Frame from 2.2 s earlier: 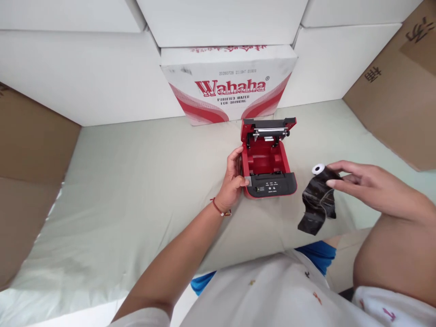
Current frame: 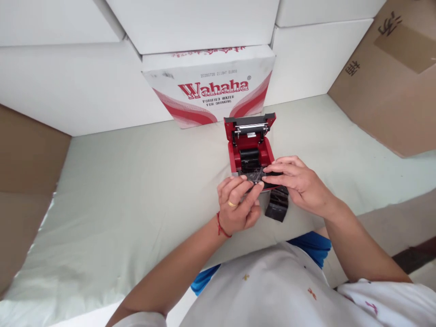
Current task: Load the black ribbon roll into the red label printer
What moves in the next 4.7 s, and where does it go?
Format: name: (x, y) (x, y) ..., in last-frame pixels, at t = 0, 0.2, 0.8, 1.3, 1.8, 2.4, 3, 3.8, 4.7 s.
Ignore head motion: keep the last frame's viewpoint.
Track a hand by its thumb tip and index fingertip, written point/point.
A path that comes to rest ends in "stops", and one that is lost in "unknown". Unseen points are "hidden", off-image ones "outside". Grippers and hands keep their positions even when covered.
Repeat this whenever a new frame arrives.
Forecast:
black ribbon roll with crinkled tail: (250, 162) (251, 162) (251, 163) (255, 173) (256, 181) hidden hidden (250, 164) (313, 184)
left hand: (253, 199)/(265, 185) (255, 198)/(265, 182) (260, 198)/(271, 189) (266, 198)/(273, 183) (268, 208)/(273, 195) (258, 183)/(261, 189) (239, 177)/(221, 136) (239, 177)/(230, 140) (238, 178)/(230, 140)
right hand: (283, 177)/(260, 183) (285, 175)/(263, 183) (284, 136)/(268, 120) (275, 146)/(253, 147) (270, 175)/(259, 175) (276, 188)/(251, 184) (273, 197)/(246, 183) (259, 153)/(253, 157) (321, 175)/(315, 171)

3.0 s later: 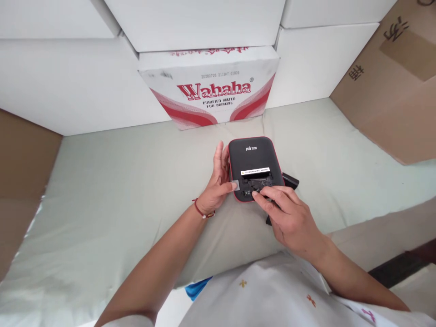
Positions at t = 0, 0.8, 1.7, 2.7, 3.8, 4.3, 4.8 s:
black ribbon roll with smooth tail: (289, 183) (289, 183) (289, 183) (298, 177) (246, 169) (253, 171) (251, 173)
black ribbon roll with crinkled tail: hidden (251, 170) (314, 190) (310, 185) stops
left hand: (240, 184)/(221, 140) (240, 184)/(230, 144) (238, 185)/(230, 144) (237, 184)/(231, 145) (238, 185)/(231, 145) (240, 197)/(252, 184) (245, 202)/(258, 198)
right hand: (275, 206)/(247, 192) (260, 159)/(253, 162) (322, 181)/(316, 177) (302, 176)/(294, 160) (263, 198)/(251, 191) (265, 208)/(248, 193) (279, 141)/(268, 121)

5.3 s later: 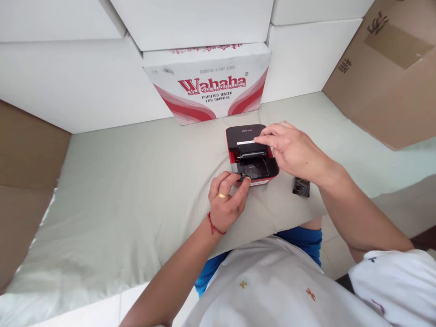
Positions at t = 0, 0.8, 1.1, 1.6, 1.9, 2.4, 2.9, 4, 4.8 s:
black ribbon roll with smooth tail: (251, 168) (253, 169) (254, 169) (252, 165) (251, 162) (249, 157) (248, 160) (278, 179) (278, 179)
black ribbon roll with crinkled tail: (301, 187) (301, 187) (301, 187) (301, 187) (301, 187) (301, 187) (301, 187) (301, 169) (249, 154)
left hand: (241, 184)/(253, 178) (243, 186)/(252, 179) (241, 185)/(247, 179) (234, 168)/(224, 139) (235, 167)/(222, 133) (236, 168)/(224, 135) (236, 168)/(228, 136) (234, 167)/(226, 137) (233, 165)/(226, 142)
right hand: (272, 144)/(253, 143) (272, 158)/(254, 159) (291, 155)/(276, 162) (265, 186)/(247, 182) (264, 187)/(247, 182) (262, 150)/(249, 152) (249, 151)/(246, 153) (300, 164)/(294, 158) (251, 150)/(241, 143)

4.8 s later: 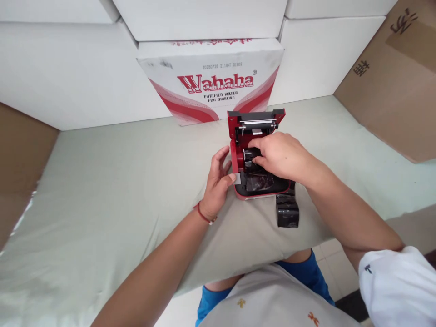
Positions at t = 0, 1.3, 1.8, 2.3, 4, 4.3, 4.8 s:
black ribbon roll with smooth tail: (287, 207) (287, 207) (287, 207) (287, 207) (287, 207) (311, 185) (389, 155)
black ribbon roll with crinkled tail: (254, 162) (256, 181) (258, 181) (259, 184) (317, 180) (318, 198) (318, 198)
left hand: (236, 176)/(229, 148) (266, 206)/(273, 189) (264, 210)/(277, 191) (236, 176)/(222, 142) (238, 176)/(231, 145) stops
right hand: (256, 157)/(245, 149) (284, 168)/(258, 165) (286, 176)/(260, 165) (289, 197)/(260, 193) (319, 169)/(313, 168) (290, 177)/(284, 174) (313, 174)/(299, 169)

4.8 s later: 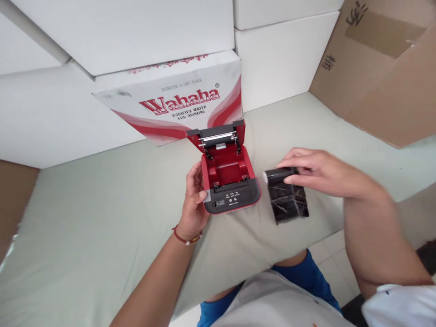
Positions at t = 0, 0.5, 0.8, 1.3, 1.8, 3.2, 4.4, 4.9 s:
black ribbon roll with smooth tail: (280, 184) (221, 174) (215, 174) (214, 181) (220, 197) hidden (227, 179) (253, 224)
left hand: (207, 191)/(202, 162) (231, 229)/(228, 201) (237, 215)/(248, 202) (233, 212)/(245, 206) (230, 210)/(242, 205) (211, 195)/(187, 156) (211, 195)/(204, 159) (211, 193)/(203, 160)
right hand: (285, 180)/(274, 175) (233, 167)/(225, 159) (235, 162)/(229, 158) (226, 128)/(217, 115) (258, 177)/(231, 178) (239, 217)/(218, 212) (241, 178)/(237, 175) (287, 164)/(283, 160)

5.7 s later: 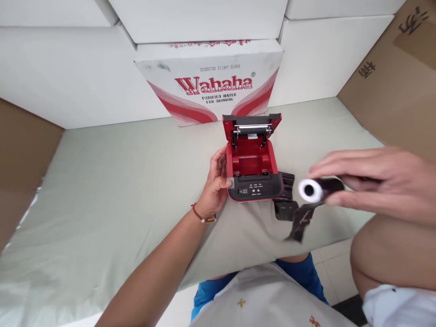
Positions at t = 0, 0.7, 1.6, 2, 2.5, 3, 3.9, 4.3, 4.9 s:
black ribbon roll with crinkled tail: (277, 170) (248, 167) (250, 170) (251, 184) (251, 186) (251, 180) (250, 171) (251, 169) (309, 171)
left hand: (233, 180)/(227, 148) (244, 199)/(252, 188) (251, 200)/(258, 199) (254, 201)/(264, 193) (253, 202)/(267, 193) (224, 176)/(215, 154) (236, 182)/(227, 146) stops

